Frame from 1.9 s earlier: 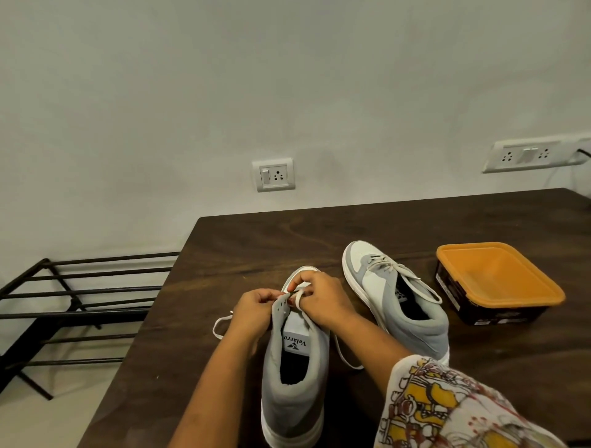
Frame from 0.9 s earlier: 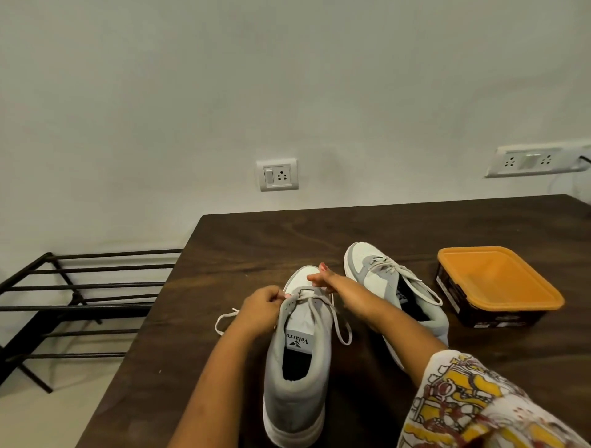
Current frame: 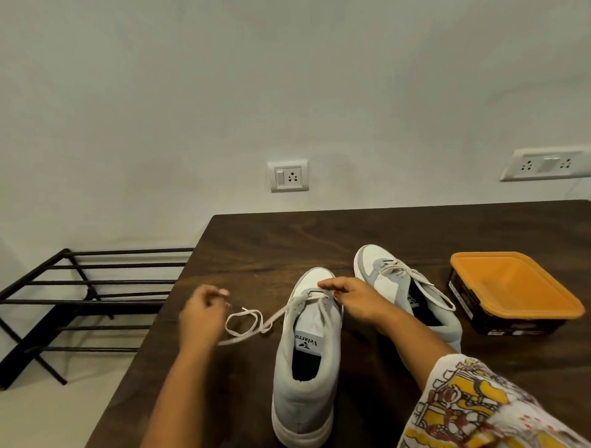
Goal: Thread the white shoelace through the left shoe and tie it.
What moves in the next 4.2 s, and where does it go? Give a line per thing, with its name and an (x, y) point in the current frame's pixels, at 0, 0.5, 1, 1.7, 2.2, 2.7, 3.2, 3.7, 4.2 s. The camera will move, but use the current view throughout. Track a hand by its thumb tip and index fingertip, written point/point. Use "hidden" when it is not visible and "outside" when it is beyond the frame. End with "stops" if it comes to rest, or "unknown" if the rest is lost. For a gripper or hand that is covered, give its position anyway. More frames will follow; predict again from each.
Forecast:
white shoelace: (272, 319) (305, 295) (296, 303) (294, 296) (304, 275) (280, 284) (285, 309) (293, 320) (321, 278)
left hand: (221, 295)/(226, 294) (287, 295)/(293, 303) (278, 320)/(278, 311) (264, 275)/(268, 279) (282, 245)/(276, 219) (248, 271)/(242, 255) (256, 293)/(267, 275) (271, 294)/(278, 283) (321, 278)/(329, 276)
right hand: (332, 295)/(317, 285) (326, 293)/(317, 284) (321, 292)/(317, 284) (319, 290)/(315, 286) (306, 248)/(301, 244) (326, 253)/(318, 250) (309, 288)/(306, 294) (305, 315)/(301, 313) (326, 282)/(325, 271)

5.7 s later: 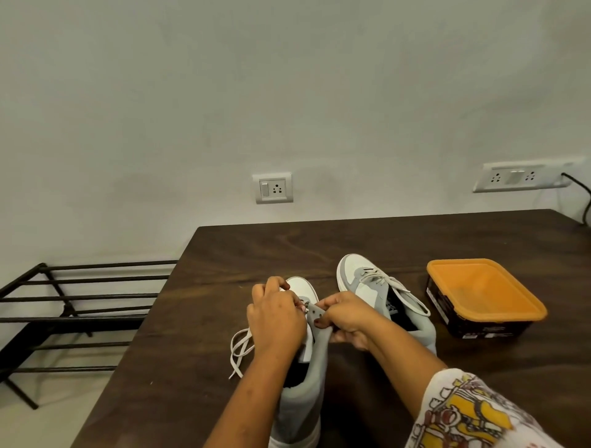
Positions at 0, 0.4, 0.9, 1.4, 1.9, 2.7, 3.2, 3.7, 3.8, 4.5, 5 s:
white shoelace: (243, 347) (242, 345) (313, 303) (302, 305) (318, 294) (319, 315) (307, 309) (311, 315) (305, 309) (283, 310) (279, 310)
left hand: (298, 297)/(300, 300) (298, 304)/(303, 307) (302, 305)/(303, 304) (301, 313)/(266, 287) (289, 313)/(271, 299) (275, 305)/(278, 305) (277, 309)/(281, 312) (310, 319)/(299, 337) (300, 325)/(297, 328) (277, 318)/(284, 322) (270, 300)/(281, 320)
right hand: (319, 327)/(306, 319) (310, 318)/(304, 316) (332, 297)/(323, 295) (321, 305)/(308, 295) (351, 240)/(345, 244) (341, 257)/(322, 240) (317, 305)/(311, 305) (316, 312)/(309, 315) (315, 308)/(306, 312) (292, 308)/(288, 295) (288, 306)/(285, 291)

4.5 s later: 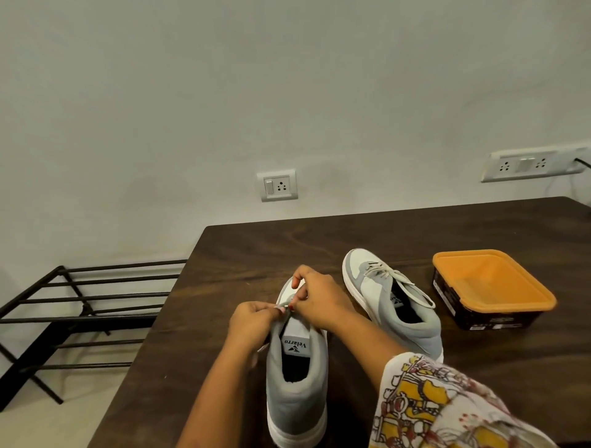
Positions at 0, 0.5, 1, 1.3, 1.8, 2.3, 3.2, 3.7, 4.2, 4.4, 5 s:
white shoelace: (288, 305) (285, 306) (285, 304) (266, 303) (294, 307) (263, 304) (272, 321) (270, 320) (270, 317) (274, 312) (277, 325)
left hand: (283, 313)/(290, 317) (275, 296)/(287, 315) (288, 310)/(285, 313) (208, 292)/(213, 284) (277, 312)/(284, 319) (214, 288)/(222, 287) (263, 305)/(273, 315) (255, 287)/(270, 291) (277, 315)/(283, 313) (273, 303)/(280, 307) (267, 332)/(270, 335)
right hand: (298, 303)/(293, 291) (294, 301)/(290, 286) (289, 304)/(281, 303) (290, 305)/(285, 306) (294, 339)/(286, 293) (284, 330)/(298, 281) (298, 314)/(280, 302) (307, 311)/(288, 297) (308, 310)/(289, 308) stops

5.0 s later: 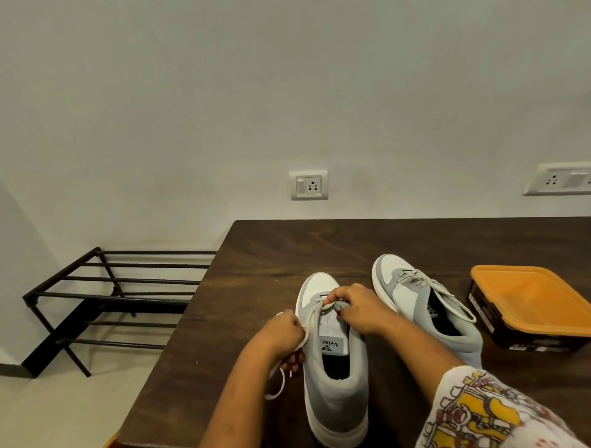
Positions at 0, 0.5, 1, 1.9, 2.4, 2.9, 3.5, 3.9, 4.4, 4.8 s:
white shoelace: (308, 323) (312, 307) (317, 292) (334, 300) (335, 303) (338, 305) stops
left hand: (298, 329)/(302, 332) (291, 296)/(295, 303) (300, 260)/(290, 239) (337, 279)/(345, 276) (332, 292)/(330, 296) (329, 294)/(330, 297) (331, 293)/(330, 297) (332, 295)/(331, 300) (333, 301)/(334, 303) (338, 307)/(341, 302)
right hand: (340, 309)/(322, 308) (342, 314)/(323, 308) (311, 273)/(300, 287) (334, 287)/(319, 284) (344, 326)/(338, 314) (356, 323)/(343, 313) (354, 323)/(345, 314) (346, 313)/(349, 313) (347, 306)/(356, 314) (344, 302)/(358, 311)

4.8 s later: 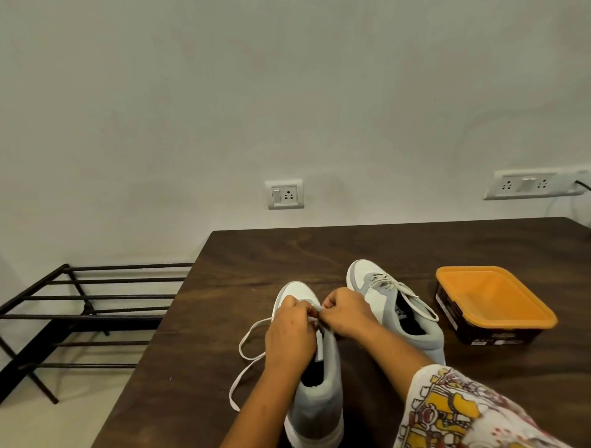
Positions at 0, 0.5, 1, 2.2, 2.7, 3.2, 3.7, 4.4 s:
white shoelace: (314, 313) (316, 309) (314, 312) (322, 303) (317, 309) (319, 313) (314, 314) (297, 311)
white and grey sneaker: (315, 367) (315, 367) (314, 367) (307, 364) (300, 365) (299, 367) stops
left hand: (310, 313)/(313, 308) (309, 302)/(312, 301) (307, 302)/(308, 302) (296, 312)/(294, 306) (290, 305)/(295, 303) (309, 326)/(304, 331) (314, 328)/(311, 326) (282, 322)/(283, 314)
right hand: (316, 308)/(330, 316) (318, 312)/(317, 316) (325, 306)/(320, 315) (361, 256)/(347, 264) (346, 281)/(337, 260) (329, 304)/(321, 305) (321, 317)/(318, 318) (302, 307)/(299, 309)

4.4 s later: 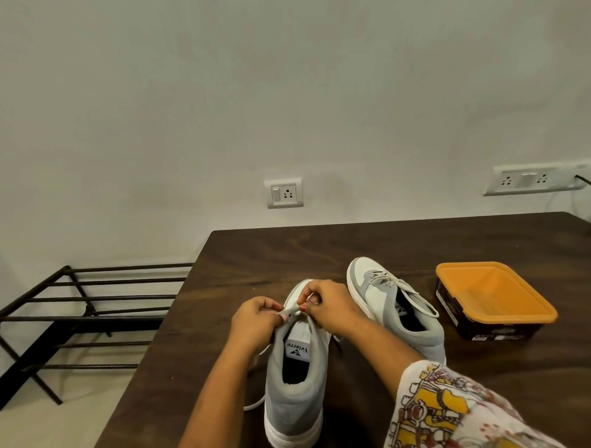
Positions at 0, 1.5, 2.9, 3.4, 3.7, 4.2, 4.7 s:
white shoelace: (297, 309) (270, 313) (292, 314) (266, 311) (271, 300) (302, 300) (309, 312)
left hand: (283, 320)/(283, 312) (200, 303)/(203, 291) (279, 323)/(283, 330) (264, 281)/(269, 258) (250, 293)/(244, 269) (301, 304)/(312, 282) (303, 301)/(306, 299)
right hand: (302, 305)/(299, 306) (298, 325)/(286, 313) (300, 320)/(291, 303) (270, 322)/(265, 316) (288, 282)/(288, 305) (301, 291)/(304, 300) (320, 333)/(317, 327)

